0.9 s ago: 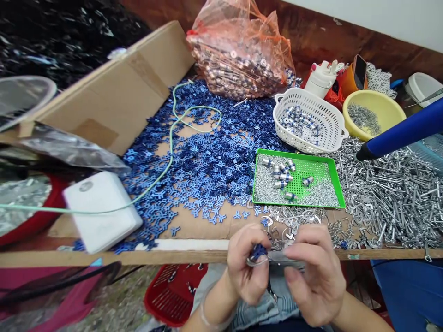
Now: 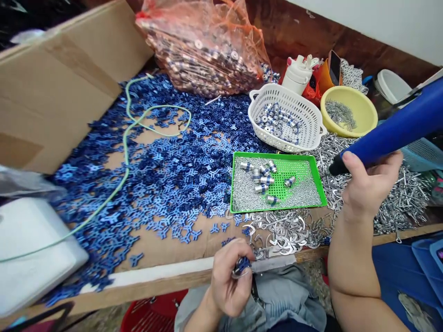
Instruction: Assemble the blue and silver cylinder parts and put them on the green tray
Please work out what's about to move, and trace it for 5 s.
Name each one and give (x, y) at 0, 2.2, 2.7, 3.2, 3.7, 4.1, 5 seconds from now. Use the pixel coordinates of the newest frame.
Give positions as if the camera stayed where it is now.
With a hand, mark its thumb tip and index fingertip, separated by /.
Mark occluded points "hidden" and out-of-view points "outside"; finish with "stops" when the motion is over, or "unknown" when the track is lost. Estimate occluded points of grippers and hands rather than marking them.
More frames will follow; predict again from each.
blue electric screwdriver: (401, 129) hidden hidden hidden (358, 155) (380, 142) (380, 142)
blue clip assembly with silver hook: (242, 267) (246, 263) (255, 277) (225, 319) hidden hidden hidden
left hand: (249, 267)/(252, 265) (255, 267)/(255, 265) (259, 275)/(262, 287) (222, 330)/(236, 314) (212, 312)/(220, 310) (227, 227)/(224, 227) (228, 262)/(230, 249)

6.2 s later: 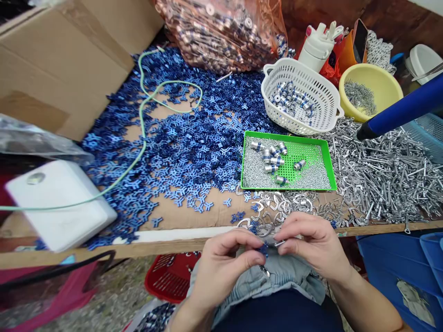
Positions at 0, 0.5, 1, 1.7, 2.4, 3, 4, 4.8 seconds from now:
blue Y-shaped piece: (264, 250) (269, 262) (266, 246) (259, 242) (260, 244) (265, 254) (250, 238) (252, 232)
small silver screw: (279, 243) (275, 251) hidden hidden hidden hidden hidden (255, 222)
left hand: (264, 253)/(262, 249) (270, 264)/(266, 260) (270, 261)/(263, 260) (258, 248)/(255, 244) (260, 247)/(256, 243) (267, 260)/(260, 253) (250, 240)/(246, 236) (252, 235)/(248, 232)
right hand: (275, 252)/(273, 242) (273, 263)/(266, 245) (270, 245)/(272, 246) (271, 202)/(267, 200) (273, 202)/(273, 206) (266, 242)/(269, 239) (274, 200)/(275, 203) (287, 222)/(285, 216)

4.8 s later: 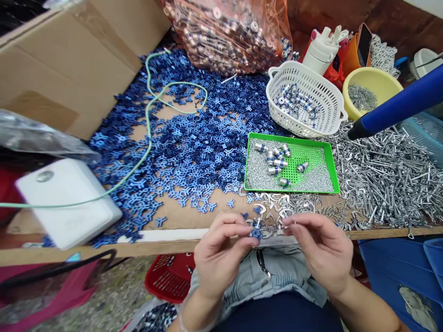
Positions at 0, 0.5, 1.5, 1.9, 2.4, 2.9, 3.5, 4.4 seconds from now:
blue Y-shaped piece: (256, 233) (260, 238) (224, 216) (216, 219) (194, 219) (196, 224) (198, 224) (215, 229)
small silver screw: (259, 223) (261, 227) (225, 207) (217, 211) (194, 211) (197, 215) (199, 215) hidden
left hand: (255, 237)/(251, 233) (257, 239)/(253, 236) (224, 216)/(218, 215) (215, 220)/(209, 219) (195, 219)/(184, 221) (198, 225)/(188, 224) (200, 226)/(190, 225) (214, 232)/(209, 231)
right hand: (291, 225)/(289, 219) (267, 229)/(266, 236) (272, 211)/(261, 202) (267, 211)/(255, 203) (230, 190)/(219, 176) (248, 191)/(244, 191) (244, 194)/(233, 194) (218, 229)/(224, 228)

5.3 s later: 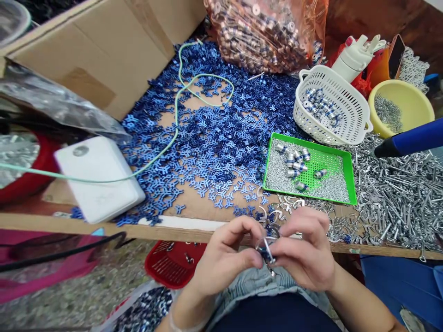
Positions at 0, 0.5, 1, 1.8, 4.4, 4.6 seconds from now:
blue Y-shaped piece: (265, 253) (276, 247) (239, 210) (239, 210) (231, 200) (227, 200)
curved silver hook: (269, 249) (272, 250) (239, 214) (235, 216) (235, 195) (232, 195)
left hand: (266, 259)/(263, 242) (275, 249)/(279, 244) (239, 210)/(242, 201) (237, 214)/(239, 204) (235, 204)/(227, 191) (234, 202)/(226, 189)
right hand: (279, 257)/(270, 250) (305, 244)/(300, 234) (361, 185)/(361, 184) (322, 206)/(323, 201) unknown

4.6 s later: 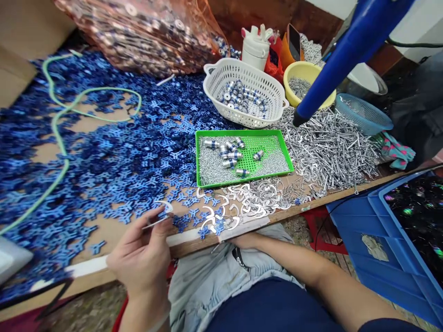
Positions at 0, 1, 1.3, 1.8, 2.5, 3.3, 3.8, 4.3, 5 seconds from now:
blue Y-shaped piece: (161, 215) (162, 213) (161, 213) (162, 213) (164, 216) (172, 220) (216, 197) (190, 150) (186, 140)
curved silver hook: (166, 207) (167, 205) (166, 205) (167, 206) (168, 208) (176, 210) (215, 205) (193, 139) (191, 130)
blue and silver cylinder: (259, 155) (259, 155) (259, 155) (259, 155) (259, 155) (259, 162) (258, 169) (216, 181) (204, 175)
left hand: (170, 214)/(157, 204) (169, 213)/(155, 203) (170, 214)/(155, 203) (171, 214)/(156, 203) (172, 216)/(158, 208) (178, 219)/(172, 209) (220, 200)/(217, 185) (188, 154)/(193, 148) (183, 138)/(190, 137)
right hand: (220, 236)/(219, 227) (313, 190)/(310, 188) (310, 188)/(307, 186) (304, 186)/(292, 178) (281, 153)/(275, 154) (262, 159)/(252, 153) (264, 160)/(255, 172) (229, 187)/(230, 191) (241, 206)/(233, 206)

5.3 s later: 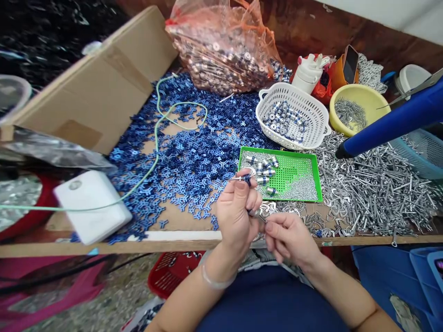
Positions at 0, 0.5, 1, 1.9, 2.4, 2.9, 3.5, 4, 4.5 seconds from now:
blue Y-shaped piece: (246, 179) (238, 180) (237, 184) (216, 163) (200, 196) (171, 158) (196, 189) hidden hidden
curved silver hook: (250, 172) (244, 173) (244, 174) (223, 158) (218, 182) (185, 143) (203, 178) hidden hidden
blue and silver cylinder: (253, 213) hidden hidden hidden hidden hidden (304, 216) hidden hidden
silver metal rod: (262, 219) (257, 219) (259, 219) (246, 212) hidden hidden hidden hidden (422, 174)
left hand: (248, 181)/(249, 174) (236, 178)/(243, 175) (233, 183)/(240, 177) (208, 165)/(216, 160) (183, 210)/(206, 188) (115, 149)/(148, 146) (209, 192)/(205, 182) unknown
right hand: (263, 224)/(262, 237) (260, 222)/(254, 236) (256, 222)/(257, 239) (255, 228)/(247, 231) (237, 228)/(246, 244) (268, 211)/(262, 223) (305, 189)/(303, 201) unknown

